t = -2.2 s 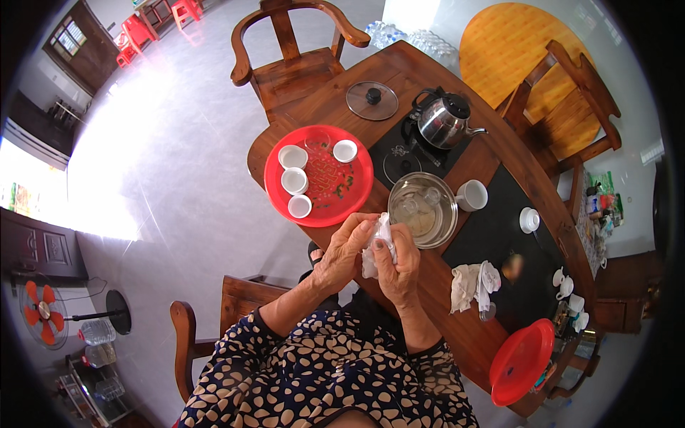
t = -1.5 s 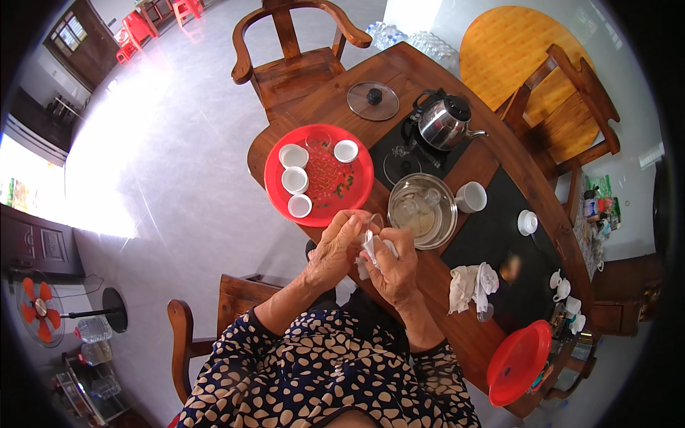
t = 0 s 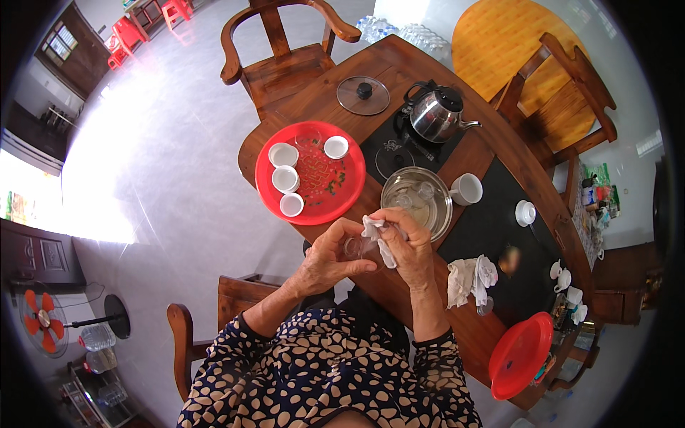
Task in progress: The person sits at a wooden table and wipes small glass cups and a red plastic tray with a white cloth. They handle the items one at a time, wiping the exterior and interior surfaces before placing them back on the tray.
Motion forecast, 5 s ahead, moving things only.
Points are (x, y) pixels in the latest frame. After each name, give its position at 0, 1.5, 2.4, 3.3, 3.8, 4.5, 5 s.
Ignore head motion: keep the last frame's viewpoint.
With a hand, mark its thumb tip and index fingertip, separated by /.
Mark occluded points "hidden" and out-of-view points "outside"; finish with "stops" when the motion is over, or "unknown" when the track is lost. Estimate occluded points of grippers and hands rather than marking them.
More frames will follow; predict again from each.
white wiping cloth: (380, 238) (368, 244) (369, 236) (399, 270) (411, 271) stops
small clear glass cup: (359, 247) (350, 229) (356, 230) (364, 240) (386, 246) (422, 221) (413, 225)
left hand: (373, 266)/(365, 235) (359, 235)/(353, 206) (348, 226)/(352, 210) (353, 237)/(360, 224) (390, 256)/(379, 235) (403, 253)/(411, 220) (399, 252)/(407, 223)
right hand: (380, 232)/(373, 219) (361, 239)/(366, 231) (362, 246)/(368, 228) (394, 275)/(400, 263) (400, 275)/(425, 246) (413, 232)/(429, 210) (408, 236)/(421, 217)

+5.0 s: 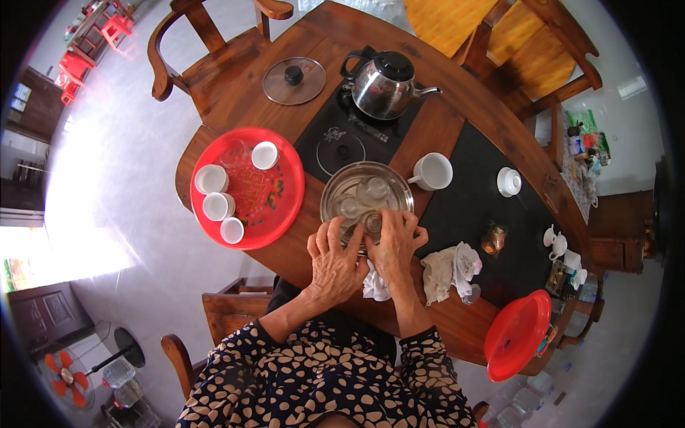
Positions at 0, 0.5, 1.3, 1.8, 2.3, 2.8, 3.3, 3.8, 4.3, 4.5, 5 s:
small white teacup: (264, 155) (264, 155) (273, 156) (277, 158) (265, 205) (258, 206) stops
small clear glass cup: hidden hidden hidden hidden (269, 156) (275, 158) (261, 177) (253, 183) (246, 189) (257, 196) (297, 260)
left hand: (360, 260)/(362, 227) (344, 267)/(340, 240) (249, 196)/(227, 170) (256, 203)/(241, 180) (258, 209)/(246, 187) (259, 207)/(247, 184) (280, 231)/(269, 209) (302, 256)/(293, 234) (296, 251)/(282, 229) (270, 228)/(278, 213) (277, 260)/(298, 238)
right hand: (369, 236)/(380, 215) (371, 232)/(383, 209) (280, 172)/(277, 132) (281, 173)/(282, 138) (272, 219)/(270, 188) (279, 176)/(291, 140) (281, 193)/(259, 151) (278, 197)/(229, 182) (277, 201)/(235, 169) (273, 216)/(257, 168) (345, 291)/(350, 262)

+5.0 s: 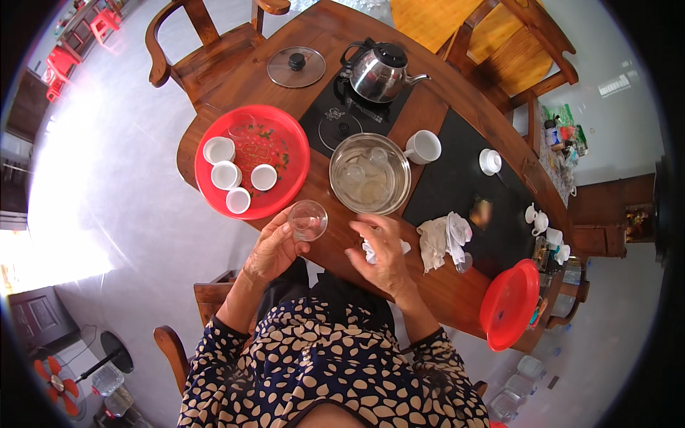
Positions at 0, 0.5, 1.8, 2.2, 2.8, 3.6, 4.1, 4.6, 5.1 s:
white wiping cloth: (381, 250) (370, 223) (306, 237) (321, 253) (321, 251) (325, 243) (307, 228) (325, 261) (326, 226)
small clear glass cup: (307, 220) (315, 216) (299, 224) (303, 232) (295, 226) (296, 233) (299, 238) (300, 242) (298, 232)
left hand: (287, 222)/(305, 204) (293, 215)/(315, 203) (285, 215)/(303, 200) (291, 223)/(301, 205) (295, 233)/(294, 205) (296, 237)/(296, 210) (281, 221)/(305, 217) (285, 223)/(305, 216) (281, 213)/(298, 204)
right hand: (351, 254)/(357, 221) (371, 234)/(375, 217) (313, 240)/(298, 217) (313, 252)/(302, 226) (315, 251)/(301, 232) (331, 227)/(313, 212) (315, 248)/(294, 238) (324, 266)/(306, 247) (329, 236)/(324, 215)

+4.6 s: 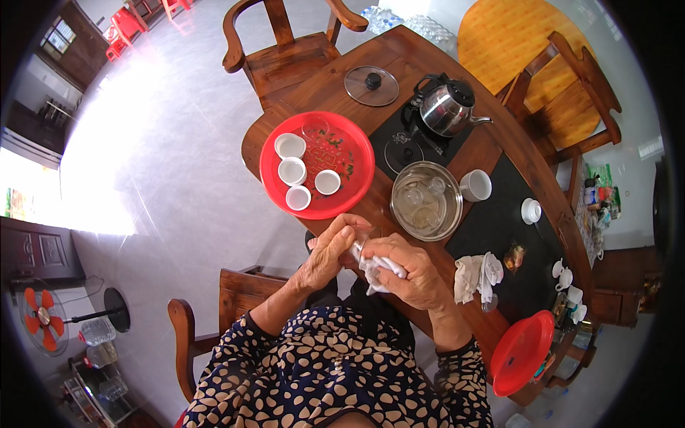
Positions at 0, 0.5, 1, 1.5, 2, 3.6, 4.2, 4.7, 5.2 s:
white wiping cloth: (379, 269) (389, 237) (382, 240) (392, 233) (388, 242) (358, 211) (381, 214) (386, 217) (372, 217)
small clear glass cup: (359, 247) (359, 237) (361, 233) (364, 232) (360, 222) hidden (357, 202) (359, 210) hidden
left hand: (348, 227)/(366, 225) (348, 216)/(363, 213) (360, 233)/(365, 214) (371, 253)/(365, 217) (366, 245)/(358, 209) (356, 224)/(357, 225) (347, 214)/(348, 216) (357, 215)/(364, 219) (361, 225)/(367, 215)
right hand: (377, 274)/(366, 252) (388, 247)/(392, 226) (375, 240)/(380, 224) (381, 238)/(391, 221) (377, 243)/(387, 224) (361, 225)/(366, 201) (376, 210)/(376, 191) (391, 207)/(387, 195) (369, 226)/(376, 206)

